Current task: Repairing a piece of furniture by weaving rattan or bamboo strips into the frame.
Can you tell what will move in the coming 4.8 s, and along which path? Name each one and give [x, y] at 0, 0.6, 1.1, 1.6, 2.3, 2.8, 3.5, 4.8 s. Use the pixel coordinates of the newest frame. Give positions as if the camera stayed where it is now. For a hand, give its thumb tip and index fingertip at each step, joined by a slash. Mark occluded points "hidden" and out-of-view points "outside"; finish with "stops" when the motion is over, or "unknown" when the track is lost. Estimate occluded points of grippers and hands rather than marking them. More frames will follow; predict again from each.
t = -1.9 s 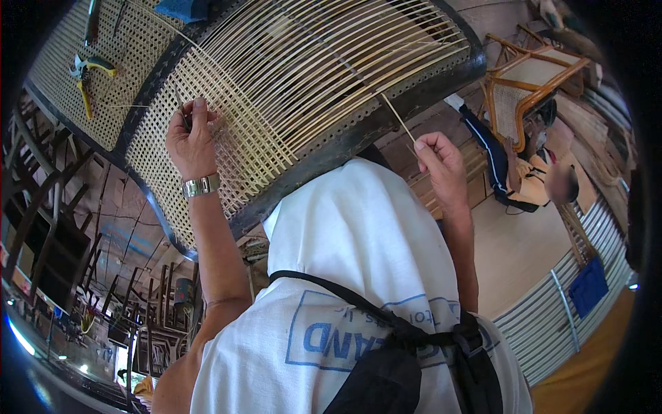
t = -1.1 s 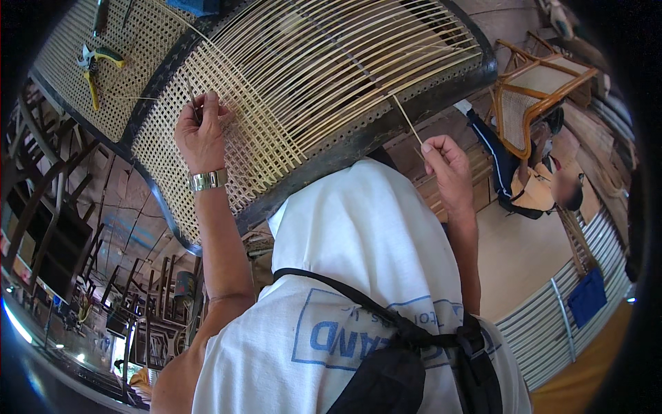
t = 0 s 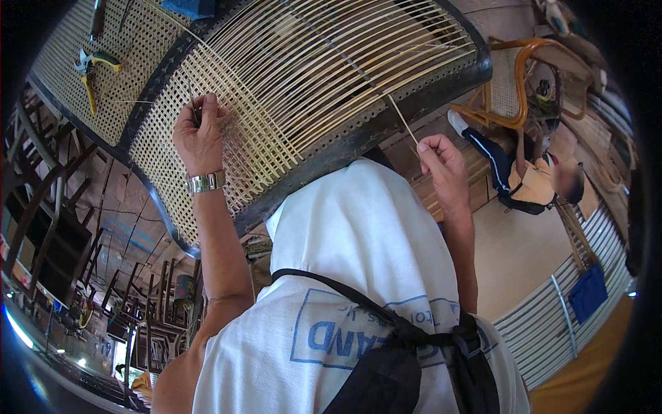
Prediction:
pale rattan strip: [405, 122] [391, 137] [382, 131] [403, 150] [391, 129] [408, 123] [386, 174] [410, 104]
small steel knife: [192, 102] [233, 76] [271, 65] [302, 42] [240, 84] [249, 104] [256, 163] [242, 2]
left hand: [211, 95]/[211, 99] [255, 73]/[252, 72] [288, 61]/[281, 59] [313, 51]/[303, 43] [250, 94]/[239, 88] [256, 114]/[247, 102] [265, 173]/[254, 164] [250, 9]/[244, 2]
right hand: [420, 145]/[418, 148] [409, 151]/[407, 151] [400, 145]/[399, 146] [420, 165]/[419, 164] [412, 146]/[410, 144] [415, 153]/[414, 151] [395, 191]/[390, 188] [407, 124]/[405, 128]

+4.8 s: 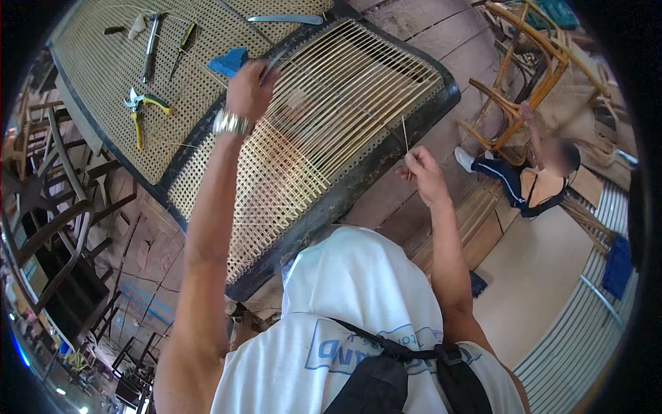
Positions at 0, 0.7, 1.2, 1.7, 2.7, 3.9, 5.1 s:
pale rattan strip: [405, 138] [414, 162] [408, 162] [412, 155] [444, 177] [439, 172] [455, 169]
small steel knife: [269, 68] [259, 38] [266, 43] [272, 48] [275, 54] hidden hidden
blue sponge: [228, 63] [190, 83] [167, 98] [164, 107] stops
long dark metal weaving needle: [316, 86] [316, 86] [316, 86] [304, 78] [323, 94] [321, 89] [305, 78]
left hand: [275, 74]/[270, 69] [263, 60]/[255, 38] [175, 100]/[153, 84] [264, 58]/[266, 46] [268, 62]/[256, 59] [192, 8]/[198, 0] [233, 31]/[227, 35]
right hand: [407, 154]/[407, 159] [418, 179]/[417, 182] [414, 178]/[412, 182] [418, 172]/[415, 176] [444, 195]/[442, 198] [436, 184]/[434, 187] [453, 186]/[452, 188]

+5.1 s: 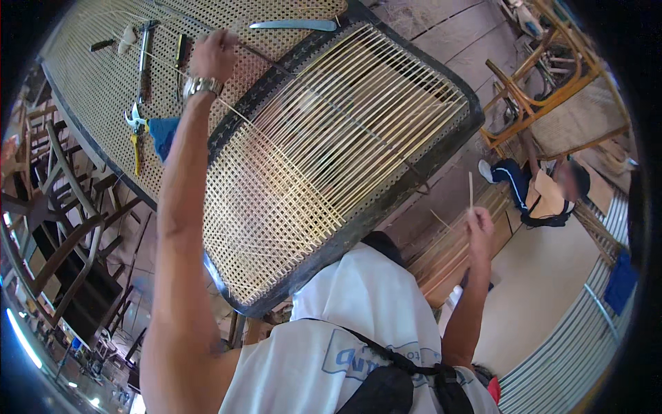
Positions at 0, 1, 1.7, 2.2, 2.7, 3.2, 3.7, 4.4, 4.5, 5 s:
pale rattan strip: [471, 193] [494, 132] [428, 109] [444, 94] [431, 86] [370, 61] [303, 53] [293, 57] [290, 58] [286, 59]
long dark metal weaving needle: [319, 95] [324, 96] [324, 111] [305, 97] [310, 92] [315, 91] [320, 93] stops
left hand: [235, 38]/[228, 41] [290, 63]/[274, 69] [280, 69]/[273, 75] [280, 67]/[279, 71] [252, 47]/[252, 50] [277, 54]/[279, 59] [288, 68]/[288, 60] [292, 68]/[284, 60] stops
right hand: [467, 210]/[465, 211] [505, 154]/[504, 155] [451, 122]/[450, 124] [462, 108]/[460, 111] [452, 100]/[451, 102] [392, 70]/[389, 68] [313, 51]/[318, 50] [299, 53]/[305, 51] [297, 53]/[304, 52] [295, 57]/[299, 54]

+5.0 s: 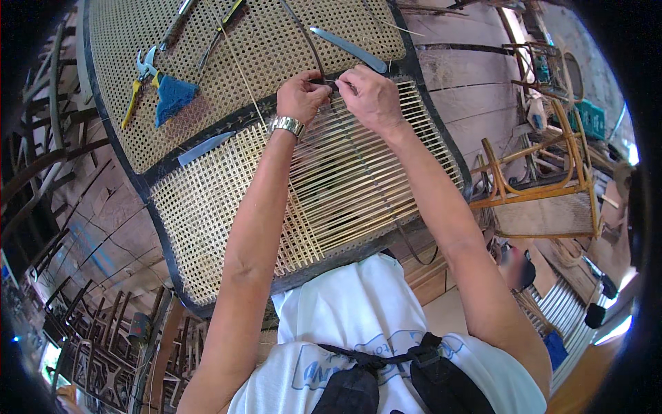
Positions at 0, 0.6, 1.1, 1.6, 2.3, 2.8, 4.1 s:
pale rattan strip: [331, 81] [329, 82] [329, 84] [329, 85] [327, 82] [330, 85] [382, 136]
right hand: [341, 83]/[345, 82] [338, 82]/[343, 82] [335, 84]/[338, 81] [332, 83]/[336, 83] [331, 83]/[336, 83] [335, 83]/[339, 85] [330, 81]/[320, 78]

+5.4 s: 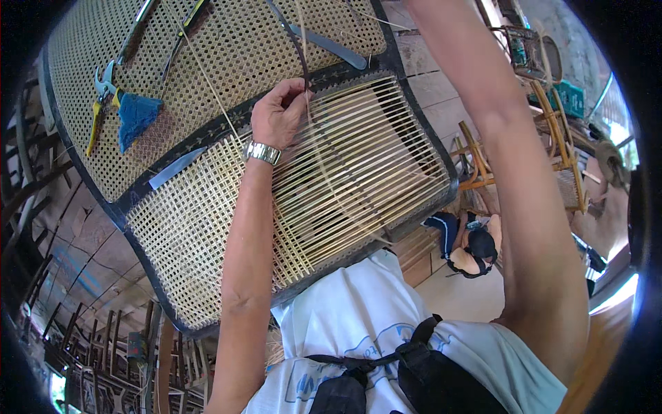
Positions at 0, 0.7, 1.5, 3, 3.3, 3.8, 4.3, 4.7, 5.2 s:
pale rattan strip: [310, 122] [339, 144] [410, 161] [307, 43] [311, 94] [332, 85] [317, 68] stops
left hand: [303, 95]/[300, 86] [303, 97]/[300, 89] [294, 83]/[289, 75] [297, 94]/[296, 86] [292, 91]/[288, 84] [305, 88]/[298, 81] [303, 83]/[290, 69] [302, 84]/[293, 73] [302, 74]/[302, 80]
right hand: outside [261, 48]/[278, 47] [456, 214]/[447, 212] outside [300, 77]/[310, 52] [323, 87]/[315, 68] [310, 70]/[301, 68] [311, 53]/[310, 49] [305, 50]/[305, 46]

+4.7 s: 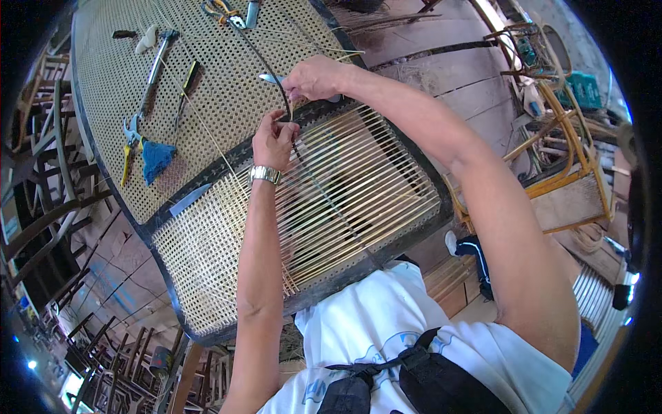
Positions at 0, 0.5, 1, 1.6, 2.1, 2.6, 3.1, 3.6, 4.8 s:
pale rattan strip: [292, 109] [290, 109] [339, 73] [339, 73] [339, 73] [315, 145] [319, 169] [330, 186] [340, 193]
long dark metal weaving needle: [301, 161] [301, 159] [298, 161] [306, 160] [314, 183] [330, 201] [338, 197] [348, 209] [349, 204]
left hand: [291, 123]/[284, 114] [290, 115]/[293, 120] [282, 110]/[286, 116] [294, 99]/[294, 97] [298, 113]/[287, 98] [292, 103]/[284, 108] [296, 106]/[282, 104] [280, 123]/[262, 126] [263, 126]/[247, 131]
right hand: [294, 94]/[294, 91] [291, 92]/[291, 89] [338, 102]/[341, 77] [380, 272]/[375, 273] [392, 287]/[391, 295] [395, 301]/[396, 307] [413, 317]/[414, 323] [418, 324]/[419, 330] [390, 267]/[387, 273]

